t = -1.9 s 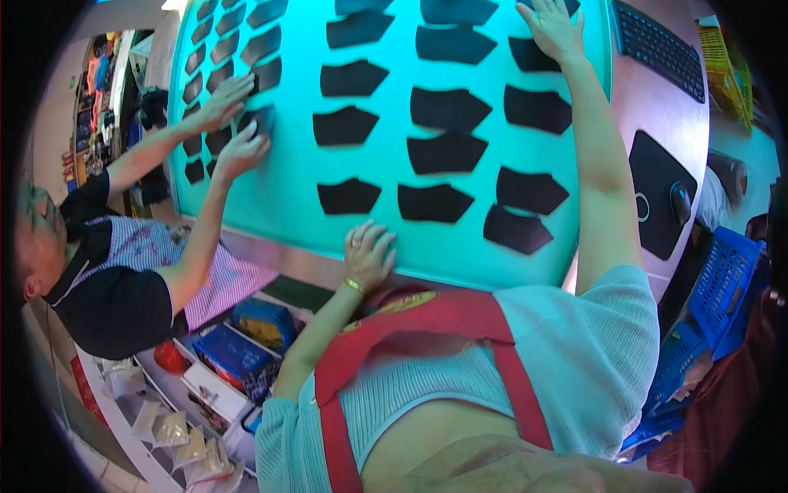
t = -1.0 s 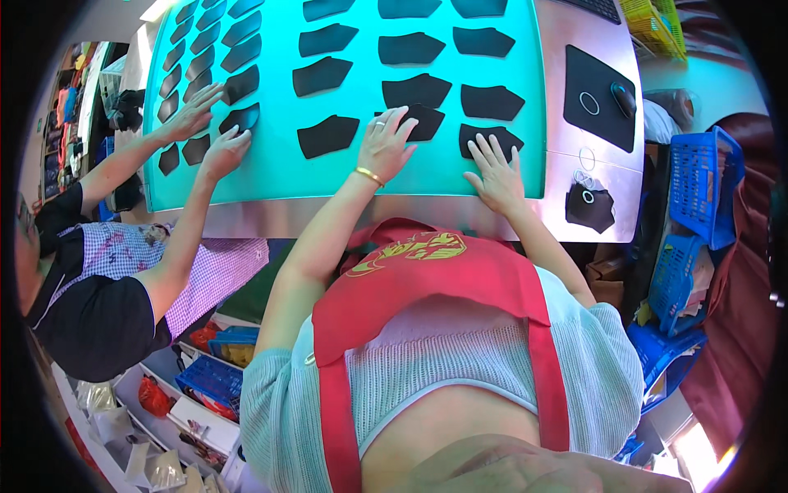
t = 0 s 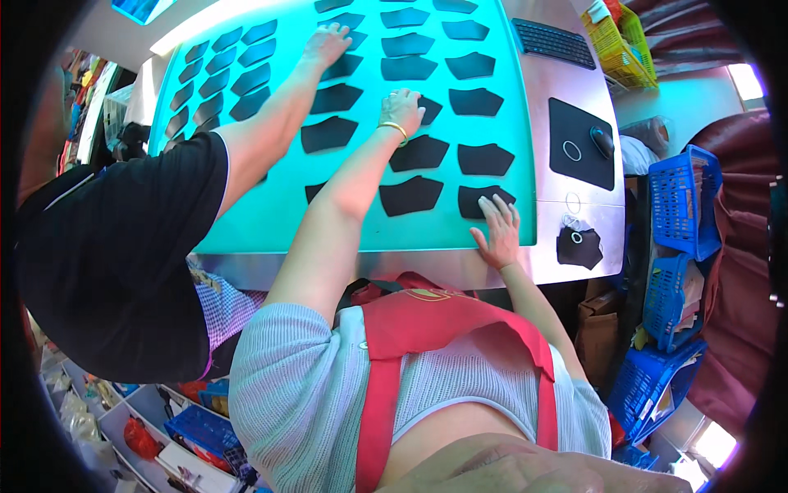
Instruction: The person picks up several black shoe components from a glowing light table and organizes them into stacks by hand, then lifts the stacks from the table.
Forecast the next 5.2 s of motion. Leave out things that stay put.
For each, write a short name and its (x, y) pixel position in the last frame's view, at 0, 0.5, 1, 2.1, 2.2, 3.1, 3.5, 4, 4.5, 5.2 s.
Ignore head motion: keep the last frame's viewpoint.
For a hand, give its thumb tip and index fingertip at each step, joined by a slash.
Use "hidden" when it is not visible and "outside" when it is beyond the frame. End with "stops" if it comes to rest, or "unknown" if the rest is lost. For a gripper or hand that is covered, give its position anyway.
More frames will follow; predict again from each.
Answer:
black shoe component: (419, 154) (419, 154) (426, 151) (442, 153) stops
black shoe component: (485, 202) (489, 201) (502, 201) stops
left hand: (423, 110)/(419, 96) (421, 88)/(412, 80) (428, 157)/(421, 140) (389, 172)/(377, 167) (376, 120)/(365, 113) (407, 231)/(390, 222) (394, 243)/(378, 244) stops
right hand: (472, 228)/(483, 201) (471, 232)/(483, 203) (502, 241)/(501, 217) (615, 138)/(618, 132) (620, 144)/(620, 137) (611, 141)/(618, 133) (593, 146)/(605, 129) (585, 135)/(598, 122) (585, 137)/(598, 124) (588, 128)/(597, 120)

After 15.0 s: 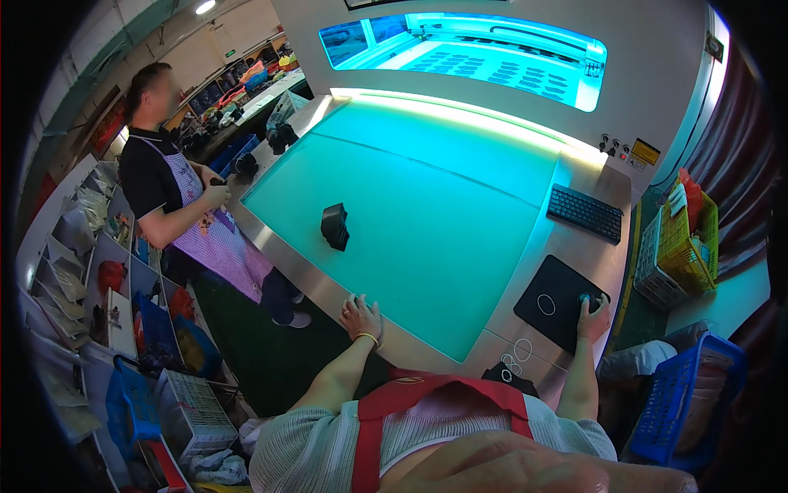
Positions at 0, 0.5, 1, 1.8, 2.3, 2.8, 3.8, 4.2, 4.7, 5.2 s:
stack of black shoe components: (335, 227) (335, 227) (335, 227) (335, 227) (335, 227) (335, 227) (335, 227) (352, 233) (344, 214) (354, 228)
right hand: (587, 300)/(604, 294) (589, 300)/(605, 295) (589, 300)/(605, 295) (588, 300)/(604, 295) (588, 300)/(604, 295) (588, 300)/(604, 294) (582, 297)/(580, 292) (381, 233)/(391, 238) (351, 237)/(366, 226) (367, 233)/(379, 229)

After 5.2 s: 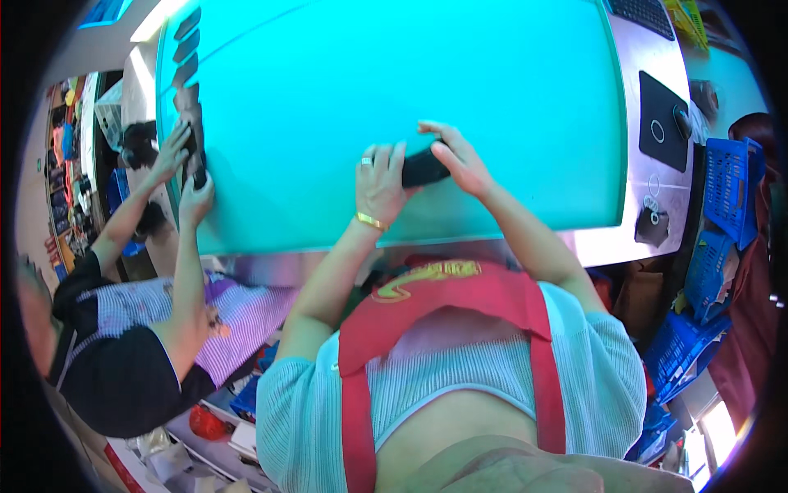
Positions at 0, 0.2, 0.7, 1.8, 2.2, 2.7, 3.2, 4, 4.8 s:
stack of black shoe components: (422, 168) (421, 138) outside (413, 27) (426, 159) (431, 170) (468, 159) outside (519, 153)
left hand: (421, 186)/(406, 145) (423, 161)/(409, 131) outside (417, 53)/outside (429, 180)/(417, 139) (431, 189)/(424, 165) (467, 190)/(450, 159) outside (502, 174)/(500, 125)
right hand: (431, 151)/(425, 125) (420, 145)/(422, 121) outside (409, 4)/outside (426, 158)/(427, 138) (431, 175)/(429, 156) (454, 149)/(463, 147) outside (511, 158)/(514, 126)

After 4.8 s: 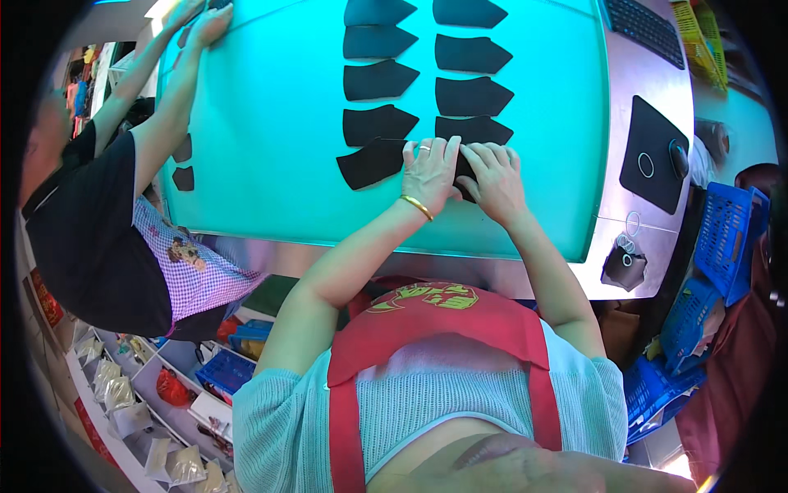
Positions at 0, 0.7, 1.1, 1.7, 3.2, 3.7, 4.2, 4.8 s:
stack of black shoe components: (464, 170) (534, 72) outside (539, 17) hidden hidden hidden hidden
black shoe component: (371, 164) (371, 164) (371, 164) (371, 164) (373, 196) (566, 162) stops
black shoe component: (378, 124) (378, 124) (378, 124) (378, 124) (378, 124) (378, 141) (372, 174) (372, 174)
black shoe component: (379, 80) (379, 80) (379, 80) (379, 80) (379, 80) (379, 80) (378, 79) (380, 119)
black shoe component: (378, 42) (378, 42) (378, 42) (378, 42) (378, 42) (378, 42) (378, 42) (376, 73)
black shoe component: hidden (474, 139) (472, 150) (467, 150) (468, 155) (467, 158) (465, 179) (465, 179)
black shoe component: (473, 131) (473, 131) (473, 131) (473, 131) (473, 131) (473, 131) (469, 98) (463, 138)
left hand: (457, 190)/(458, 139) (462, 177)/(466, 145) (466, 177)/(468, 147) (459, 182)/(466, 152) (370, 201)/(357, 169) (392, 158)/(386, 141) (389, 93)/(382, 81) (387, 76)/(379, 68)
right hand: (463, 174)/(468, 141) (550, 83)/(545, 70) outside (530, 7)/outside (388, 187)/(394, 168) (465, 190)/(463, 160) (448, 126)/(459, 91) (446, 119)/(458, 89)

